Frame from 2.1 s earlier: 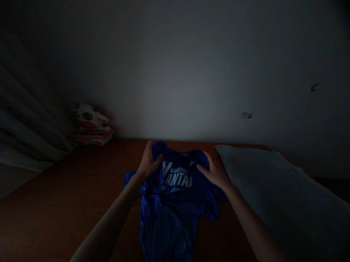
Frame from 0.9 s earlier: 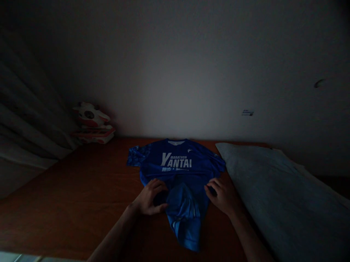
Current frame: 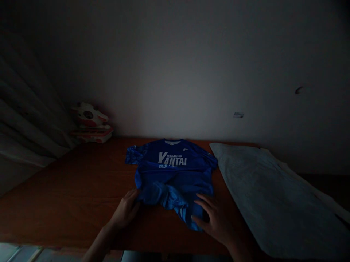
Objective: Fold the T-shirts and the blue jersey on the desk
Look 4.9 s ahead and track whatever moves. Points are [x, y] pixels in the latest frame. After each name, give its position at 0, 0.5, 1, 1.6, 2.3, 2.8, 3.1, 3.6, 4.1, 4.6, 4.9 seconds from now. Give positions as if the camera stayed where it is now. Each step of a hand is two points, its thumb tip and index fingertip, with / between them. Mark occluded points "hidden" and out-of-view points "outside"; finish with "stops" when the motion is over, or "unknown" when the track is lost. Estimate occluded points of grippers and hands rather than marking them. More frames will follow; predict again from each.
blue marathon jersey: [173, 179] [171, 184] [171, 191] [170, 188] [170, 191] [166, 211] [168, 197] [168, 200] [168, 202] stops
left hand: [138, 201]/[142, 198] [115, 202]/[118, 201] [137, 218]/[143, 195] [130, 201]/[133, 196] [118, 206]/[119, 208] [100, 207]/[101, 206] [127, 199]/[128, 188] [124, 195]/[123, 188] [122, 194]/[122, 193] [123, 184]/[124, 177] [116, 175]/[109, 171]
right hand: [195, 213]/[194, 201] [220, 203]/[218, 200] [212, 205]/[210, 202] [208, 209]/[208, 200] [223, 221]/[218, 208] [231, 240]/[228, 237] [208, 205]/[207, 193] [211, 201]/[213, 197] [216, 202]/[214, 203] [203, 207]/[203, 196] [191, 198]/[192, 189]

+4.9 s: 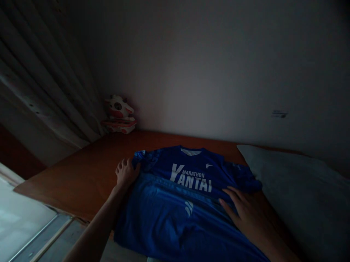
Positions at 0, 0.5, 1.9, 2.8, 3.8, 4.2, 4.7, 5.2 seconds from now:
blue marathon jersey: [190, 202] [188, 200] [192, 195] [193, 195] [190, 196] stops
left hand: [138, 163]/[133, 159] [138, 164]/[137, 159] [138, 158]/[135, 157] [153, 147]/[154, 141] [158, 174]/[162, 172] [160, 174]/[165, 170] [158, 174]/[163, 172] [160, 178]/[164, 177]
right hand: [221, 202]/[220, 191] [174, 162]/[174, 156] [165, 183]/[163, 174] [155, 200]/[156, 196] [182, 164]/[184, 165] [182, 163]/[186, 161] [188, 161]/[188, 157] [188, 164]/[188, 160]

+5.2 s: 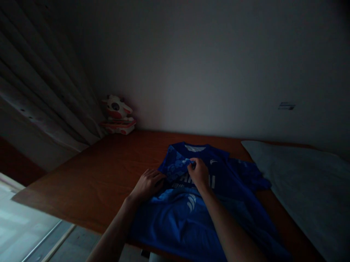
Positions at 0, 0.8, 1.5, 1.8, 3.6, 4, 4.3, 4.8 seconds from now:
blue marathon jersey: [195, 201] [194, 200] [199, 196] [200, 196] [199, 195] [197, 196] stops
left hand: [163, 180]/[167, 179] [182, 156]/[178, 150] [182, 158]/[180, 154] [184, 158]/[182, 153] [212, 156]/[215, 158] [213, 170]/[213, 160] [203, 167]/[210, 163] [204, 167]/[209, 166]
right hand: [191, 164]/[190, 160] [193, 166]/[192, 160] [169, 184]/[173, 182] [160, 204]/[160, 202] [223, 175]/[220, 163] [231, 196]/[231, 180] [231, 201]/[235, 193] [245, 191]/[236, 181]

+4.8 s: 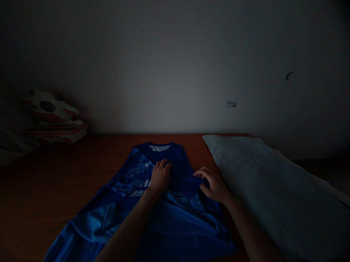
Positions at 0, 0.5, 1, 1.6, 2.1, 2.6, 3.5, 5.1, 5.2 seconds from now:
blue marathon jersey: [156, 204] [155, 204] [154, 204] [156, 204] [156, 208] [155, 205] [156, 195] [160, 189] [161, 194]
left hand: [167, 168]/[172, 166] [175, 172]/[176, 170] [166, 170]/[162, 167] [159, 168]/[161, 163] [148, 201]/[149, 192] [97, 230]/[105, 211] [93, 162]/[94, 161] [116, 155]/[113, 148] [118, 169]/[115, 161]
right hand: [201, 184]/[194, 177] [201, 185]/[197, 183] [198, 186]/[198, 187] [195, 187]/[199, 188] [202, 209]/[205, 210] unknown

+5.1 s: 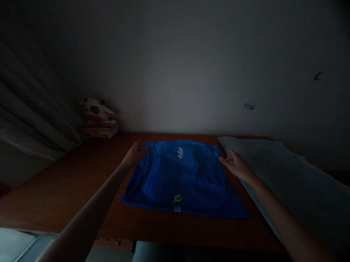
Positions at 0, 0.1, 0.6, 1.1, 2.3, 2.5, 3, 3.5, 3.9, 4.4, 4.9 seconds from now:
blue marathon jersey: [180, 178] [182, 182] [181, 181] [181, 182] [183, 189] [181, 191] [181, 191] [180, 190] [181, 193] [221, 183] [291, 191]
left hand: [149, 148]/[145, 143] [149, 158]/[146, 153] [124, 192]/[123, 193] [116, 193]/[116, 197] [147, 147]/[145, 144] [167, 157]/[166, 152] [161, 159]/[159, 155] [158, 160]/[156, 157] [160, 165]/[162, 163] [199, 131]/[197, 130] [271, 162]/[270, 159]

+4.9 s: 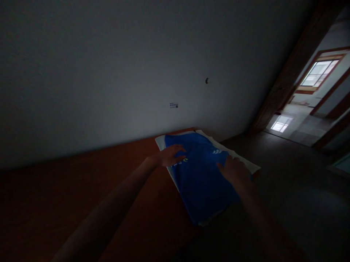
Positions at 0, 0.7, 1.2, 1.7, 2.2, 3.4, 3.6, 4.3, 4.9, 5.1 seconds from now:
blue marathon jersey: [201, 173] [188, 164] [188, 164] [188, 164] [188, 164] [188, 164] [188, 164] [202, 172] [79, 196] [80, 194]
left hand: [184, 156]/[185, 152] [80, 204]/[86, 194] [67, 206]/[66, 194] [71, 207]/[72, 198] [72, 207]/[72, 198] [71, 207]/[72, 198] [71, 206]/[73, 197] [72, 205]/[74, 196] [89, 210]/[78, 187] [80, 216]/[92, 198]
right hand: [218, 162]/[225, 160] [131, 181]/[132, 173] [126, 185]/[130, 174] [126, 185]/[131, 176] [126, 185]/[130, 176] [127, 185]/[130, 176] [130, 182]/[131, 172] [182, 153]/[186, 158] [104, 173]/[112, 169] [144, 175]/[149, 167]

